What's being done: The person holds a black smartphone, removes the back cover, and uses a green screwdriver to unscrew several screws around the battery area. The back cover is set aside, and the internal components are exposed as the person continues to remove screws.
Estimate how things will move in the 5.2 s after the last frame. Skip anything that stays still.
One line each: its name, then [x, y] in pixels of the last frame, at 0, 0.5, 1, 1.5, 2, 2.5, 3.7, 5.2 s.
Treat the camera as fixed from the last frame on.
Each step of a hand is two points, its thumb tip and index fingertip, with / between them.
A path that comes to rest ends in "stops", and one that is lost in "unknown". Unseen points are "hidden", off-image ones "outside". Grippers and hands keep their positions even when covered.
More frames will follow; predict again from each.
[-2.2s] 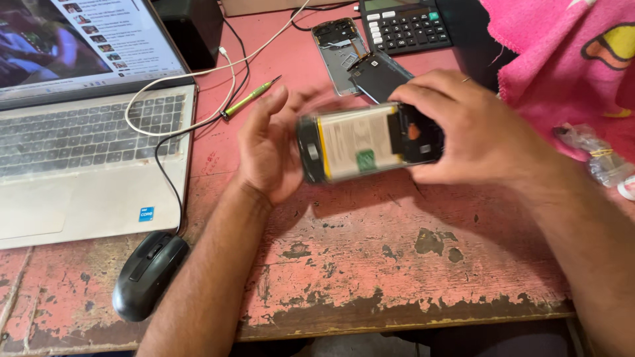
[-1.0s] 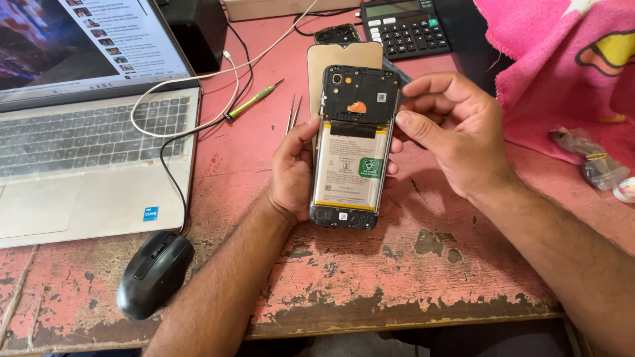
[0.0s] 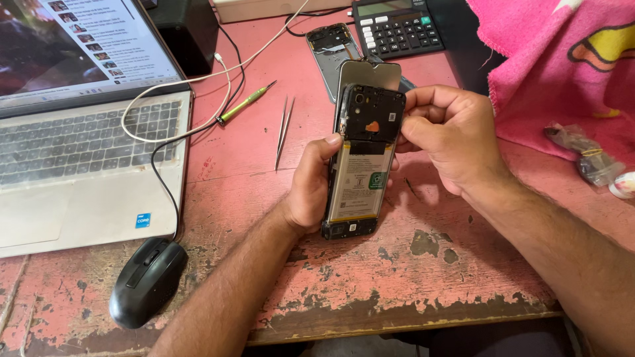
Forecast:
black smartphone with exposed battery: [362, 163] [354, 157] [342, 151] [331, 138] [339, 124] [342, 102] [350, 74] [352, 99]
phone display panel: [369, 75] [348, 69] [333, 65] [301, 90] [310, 121] [310, 113] [338, 104] [334, 97]
left hand: [335, 137]/[391, 149] [318, 130]/[380, 133] [306, 121]/[371, 130] [296, 109]/[347, 116] [311, 108]/[341, 122] [312, 101]/[313, 82] [288, 91]/[290, 94] [298, 119]/[269, 77]
right hand: [400, 118]/[394, 108] [401, 108]/[394, 96] [413, 100]/[397, 99] [422, 112]/[424, 90] [371, 195]/[350, 124] [389, 139]/[363, 103] [406, 97]/[401, 73] [410, 92]/[391, 84]

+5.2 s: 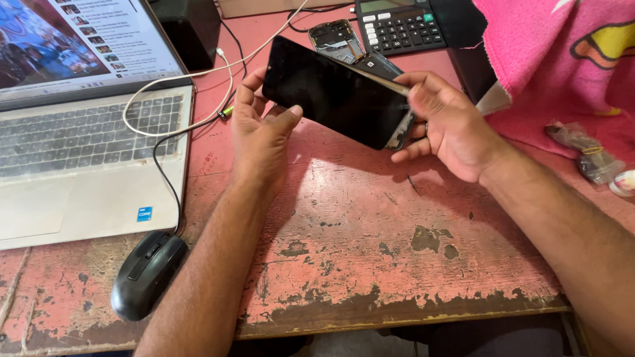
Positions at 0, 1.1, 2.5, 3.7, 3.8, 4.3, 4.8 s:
black smartphone with exposed battery: [353, 96] [358, 125] [361, 164] [373, 167] [373, 167] [347, 159] [348, 159]
green screwdriver: [228, 112] [228, 112] [228, 112] [387, 130] [393, 125] [424, 102] [407, 120]
left hand: [300, 116]/[271, 73] [353, 163]/[316, 67] [319, 205]/[319, 112] [370, 130]/[364, 121] [392, 144]/[371, 121] [368, 195]/[349, 116] [373, 195]/[356, 122]
right hand: [412, 89]/[392, 81] [390, 175]/[374, 95] [419, 193]/[386, 94] [386, 148]/[371, 115] [386, 153]/[373, 130] [414, 121]/[443, 47] [400, 140]/[411, 77]

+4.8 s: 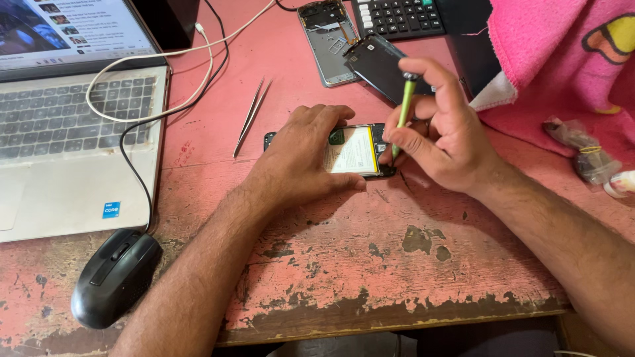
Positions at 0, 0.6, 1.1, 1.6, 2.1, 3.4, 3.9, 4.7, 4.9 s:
black smartphone with exposed battery: [337, 152] [337, 150] [339, 152] [347, 142] [339, 146] stops
green screwdriver: [404, 114] [410, 124] [408, 144] [395, 145] [429, 94] [418, 105] [409, 123] [415, 126] [416, 127]
left hand: [362, 190]/[347, 112] [361, 189]/[347, 115] [365, 188]/[351, 123] [359, 171]/[349, 110] [333, 174]/[336, 103] [332, 180]/[339, 102] [330, 182]/[338, 107] stops
right hand: [393, 133]/[407, 66] [387, 148]/[417, 89] [396, 137]/[413, 114] [385, 142]/[378, 137] [417, 92]/[442, 44] [408, 112]/[420, 63] [407, 142]/[408, 103] [427, 122]/[409, 98] [424, 119]/[411, 101]

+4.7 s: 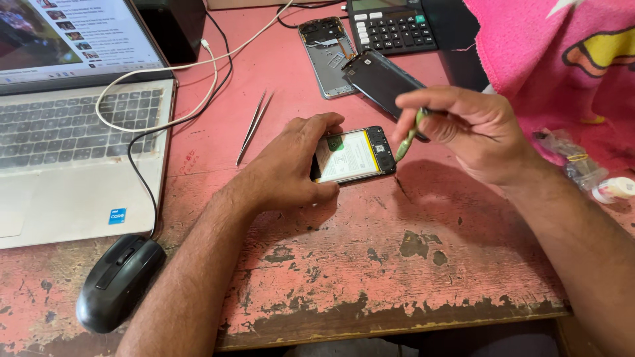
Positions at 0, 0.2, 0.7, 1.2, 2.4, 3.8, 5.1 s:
black smartphone with exposed battery: [335, 159] [336, 158] [337, 158] [336, 158] [338, 156] [338, 157] [318, 159]
green screwdriver: [411, 135] [412, 136] [413, 138] [413, 140] [410, 120] [402, 143] [419, 111]
left hand: [329, 189]/[336, 117] [330, 191]/[336, 118] [331, 187]/[340, 120] [330, 188]/[341, 122] [343, 188]/[341, 118] [361, 181]/[360, 135] [382, 176]/[379, 167]
right hand: [422, 131]/[405, 109] [419, 128]/[406, 112] [416, 136]/[406, 113] [417, 137]/[409, 122] [409, 116]/[409, 74] [401, 132]/[390, 118] [431, 101]/[423, 76]

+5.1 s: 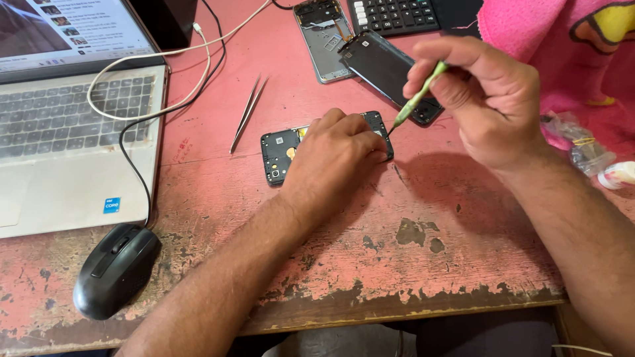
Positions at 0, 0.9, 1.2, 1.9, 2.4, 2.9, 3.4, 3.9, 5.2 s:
black smartphone with exposed battery: [316, 147] [321, 146] [320, 147] [315, 146] [330, 145] [332, 147] [333, 147] [333, 153] [324, 157]
green screwdriver: [418, 95] [404, 102] [397, 105] [400, 109] [402, 103] [400, 95] [386, 104] [382, 126] [384, 113]
left hand: [381, 163]/[378, 154] [369, 160]/[368, 154] [371, 155]/[367, 147] [377, 159]/[369, 148] [365, 157]/[365, 128] [365, 169]/[375, 131] [362, 167]/[374, 130] [352, 179]/[353, 116] [383, 138]/[373, 105]
right hand: [431, 84]/[422, 58] [390, 104]/[393, 65] [396, 98]/[384, 74] [397, 102]/[389, 75] [403, 99]/[395, 66] [392, 95]/[401, 55] [373, 104]/[371, 69] [376, 128]/[366, 105] [394, 111]/[375, 84]

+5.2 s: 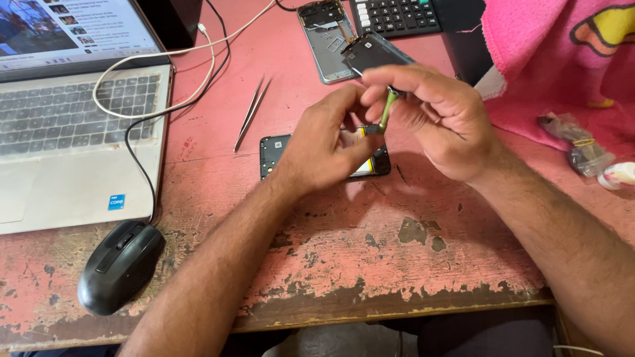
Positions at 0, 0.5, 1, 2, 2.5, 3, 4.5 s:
green screwdriver: [386, 113] [389, 111] [385, 122] [389, 114] [394, 103] [395, 93] [392, 109]
left hand: [385, 138]/[375, 106] [385, 141]/[369, 84] [374, 157]/[368, 148] [369, 160]/[367, 122] [363, 162]/[372, 136] [386, 124]/[391, 117] [363, 149]/[366, 72]
right hand: [396, 111]/[378, 84] [399, 111]/[380, 78] [392, 125]/[372, 93] [396, 114]/[382, 72] [393, 97]/[390, 56] [373, 98]/[377, 80] [386, 109]/[382, 77]

